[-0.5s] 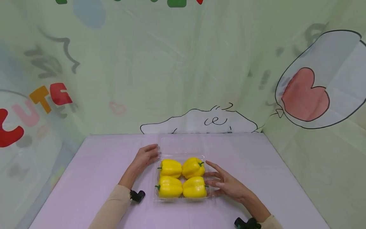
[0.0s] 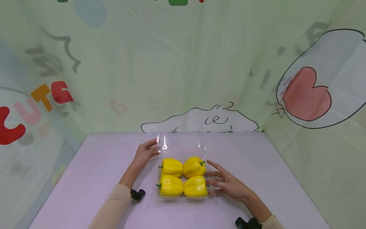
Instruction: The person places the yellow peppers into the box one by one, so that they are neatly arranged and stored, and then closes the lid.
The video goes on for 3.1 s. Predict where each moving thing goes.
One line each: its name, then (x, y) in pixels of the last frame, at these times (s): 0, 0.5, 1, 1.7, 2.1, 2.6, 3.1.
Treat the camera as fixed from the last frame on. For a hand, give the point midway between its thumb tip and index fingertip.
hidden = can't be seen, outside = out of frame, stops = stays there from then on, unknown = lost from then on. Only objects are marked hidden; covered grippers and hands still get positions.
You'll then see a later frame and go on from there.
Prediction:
clear plastic clamshell box lid: (182, 140) (184, 137) (185, 155) (184, 175) stops
left hand: (166, 144) (166, 146) (161, 156) (165, 179) (164, 182) (164, 196) (164, 195)
right hand: (216, 170) (216, 169) (216, 170) (218, 172) (221, 171) (221, 192) (221, 194)

